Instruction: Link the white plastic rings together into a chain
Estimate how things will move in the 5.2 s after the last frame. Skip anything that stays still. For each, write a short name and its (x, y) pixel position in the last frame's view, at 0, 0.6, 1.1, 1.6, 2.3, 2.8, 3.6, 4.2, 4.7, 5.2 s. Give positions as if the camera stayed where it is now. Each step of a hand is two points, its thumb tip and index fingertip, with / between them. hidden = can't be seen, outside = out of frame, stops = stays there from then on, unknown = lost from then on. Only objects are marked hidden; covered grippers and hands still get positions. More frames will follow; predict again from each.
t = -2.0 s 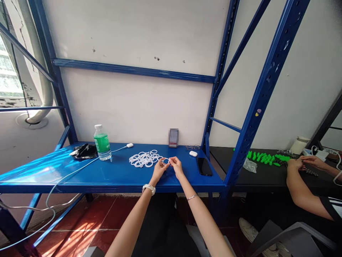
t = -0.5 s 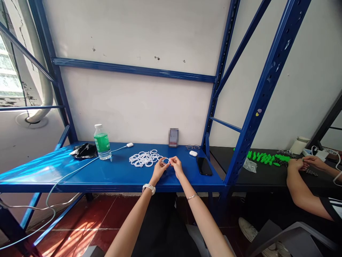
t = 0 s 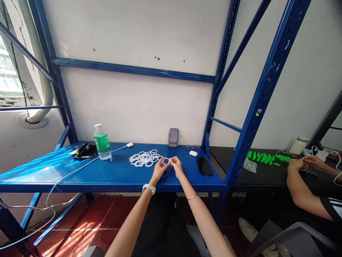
left hand: (170, 163)/(167, 158) (171, 163)/(166, 159) (171, 165)/(167, 159) (171, 164)/(169, 163) (171, 164)/(169, 165) (170, 163)/(168, 164) (167, 159)/(167, 163) (166, 159)/(167, 161) (166, 159)/(166, 158) (167, 160)/(165, 158)

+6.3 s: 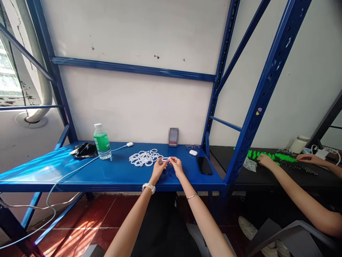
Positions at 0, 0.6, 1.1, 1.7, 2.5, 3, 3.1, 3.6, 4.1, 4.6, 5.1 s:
right hand: (169, 158)/(169, 158) (169, 159)/(168, 159) (159, 223)/(153, 225) (186, 231)/(190, 238) (258, 189)/(254, 199) (247, 188)/(246, 201) (274, 171)/(268, 184) (274, 163)/(270, 174) (209, 203)/(210, 216) (174, 162)/(170, 157) (169, 165)/(166, 163)

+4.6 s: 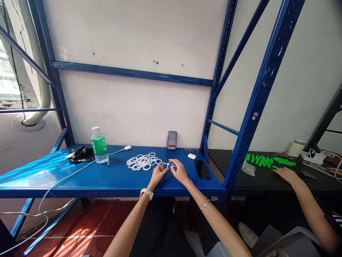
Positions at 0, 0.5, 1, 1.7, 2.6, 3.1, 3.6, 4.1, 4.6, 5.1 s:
right hand: (172, 166)/(168, 161) (167, 169)/(164, 167) (170, 165)/(168, 167) stops

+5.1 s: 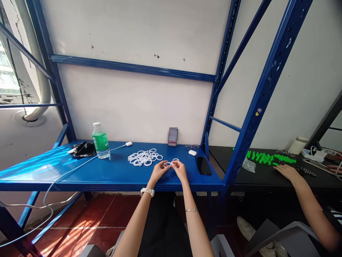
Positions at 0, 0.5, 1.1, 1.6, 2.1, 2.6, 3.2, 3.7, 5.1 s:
left hand: (171, 165)/(169, 162) (170, 165)/(169, 161) (170, 164)/(169, 166) (170, 163)/(169, 166) (169, 163)/(168, 167) (166, 161)/(166, 169) (171, 164)/(169, 161) stops

